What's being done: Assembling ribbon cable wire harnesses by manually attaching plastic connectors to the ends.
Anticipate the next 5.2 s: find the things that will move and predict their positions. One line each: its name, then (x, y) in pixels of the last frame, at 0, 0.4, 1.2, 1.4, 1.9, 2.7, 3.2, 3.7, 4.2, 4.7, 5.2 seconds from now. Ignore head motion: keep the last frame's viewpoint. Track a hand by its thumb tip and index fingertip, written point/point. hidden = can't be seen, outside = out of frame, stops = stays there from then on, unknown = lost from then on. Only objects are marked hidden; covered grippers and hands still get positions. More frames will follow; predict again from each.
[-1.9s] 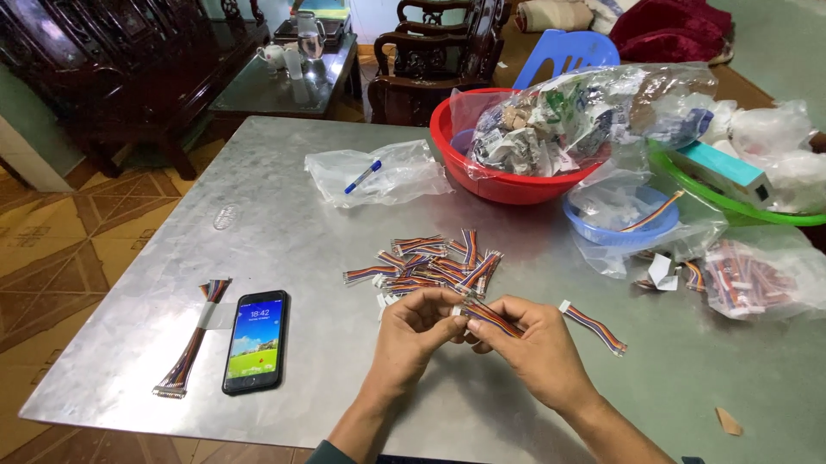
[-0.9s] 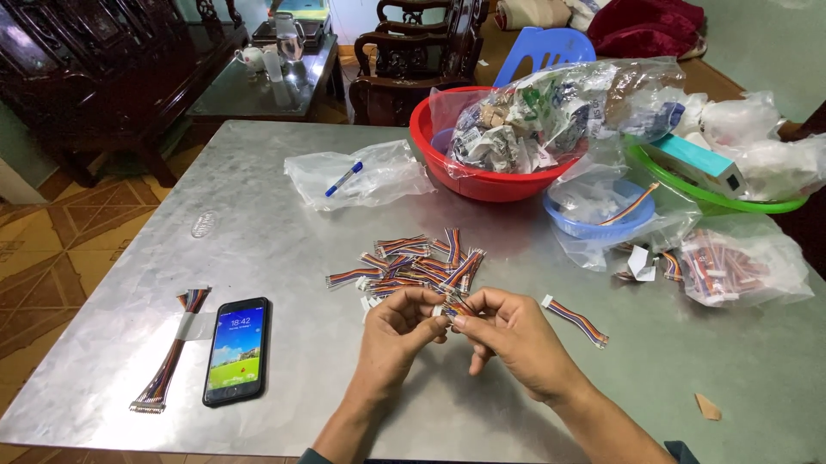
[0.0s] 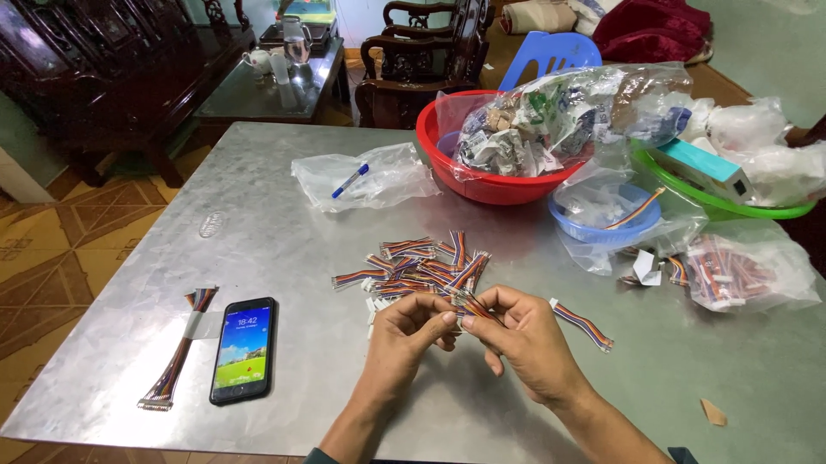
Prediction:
left hand: (456, 316)/(453, 318) (455, 325)/(460, 304) (454, 323)/(460, 301) (453, 321)/(458, 298) (452, 319)/(455, 296) (455, 320)/(456, 296) (454, 319)/(456, 296) (456, 319)/(452, 302) (456, 320)/(453, 304) (453, 311)/(452, 310) (456, 315)/(456, 313)

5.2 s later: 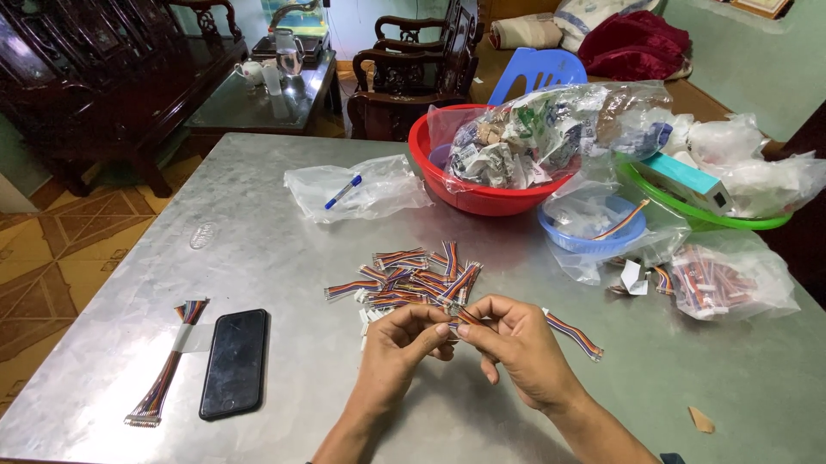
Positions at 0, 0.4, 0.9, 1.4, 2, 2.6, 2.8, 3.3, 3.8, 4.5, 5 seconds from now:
left hand: (448, 326)/(448, 324) (449, 336)/(450, 312) stops
right hand: (457, 328)/(458, 331) (466, 328)/(471, 333) (465, 332)/(474, 338) (462, 330)/(467, 336) (460, 326)/(464, 333) stops

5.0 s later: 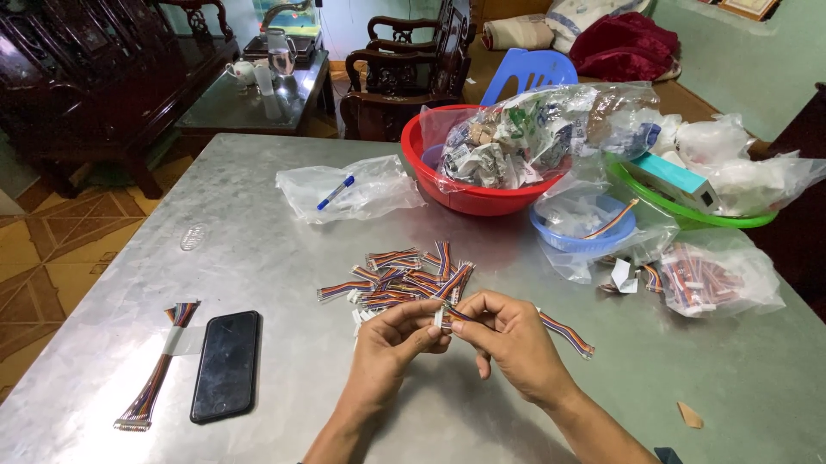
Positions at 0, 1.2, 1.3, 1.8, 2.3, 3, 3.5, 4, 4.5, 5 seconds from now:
multicolored ribbon cable: (461, 316) (458, 318) (457, 318) (449, 320) (435, 316) (438, 315) (444, 315) (444, 314) (453, 309) (455, 312)
white plastic connector: (439, 318) (438, 320) (439, 321) (421, 316) (419, 316) (421, 316) (424, 318) (427, 319) stops
left hand: (439, 329)/(443, 306) (440, 329)/(442, 307) (440, 329)/(442, 306) (427, 320)/(424, 307) (425, 322)/(423, 307) (426, 323)/(424, 309) (427, 315)/(429, 315) (431, 317)/(432, 318) (432, 329)/(435, 312) (435, 328)/(438, 304)
right hand: (452, 324)/(453, 332) (449, 326)/(455, 335) (448, 324)/(454, 334) (441, 328)/(440, 331) (435, 325)/(437, 324) (437, 321)/(441, 330) (437, 324)/(441, 324) (441, 321)/(446, 322) (448, 319)/(455, 321) (450, 323)/(460, 326)

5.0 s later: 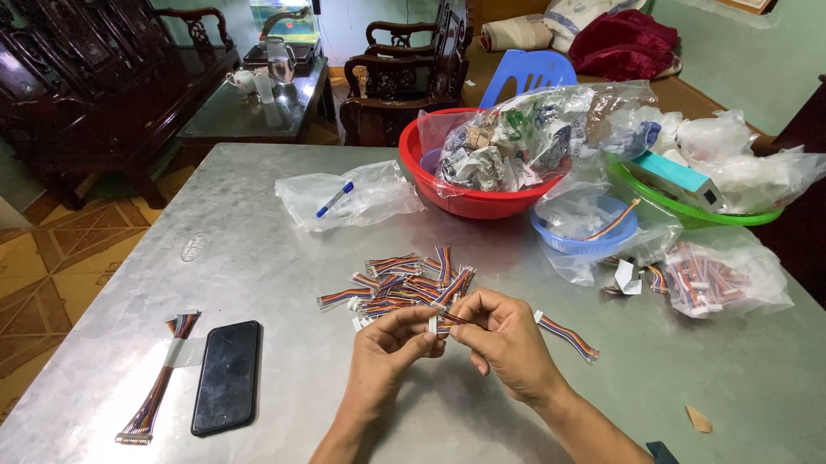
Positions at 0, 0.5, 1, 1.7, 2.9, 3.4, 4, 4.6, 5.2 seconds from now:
right hand: (451, 330)/(460, 332) (447, 326)/(454, 333) (442, 328)/(448, 332) (437, 333)/(439, 335) (440, 327)/(444, 334) (439, 332)/(445, 333) (439, 333)/(446, 336) (451, 329)/(459, 331) (451, 330)/(462, 335)

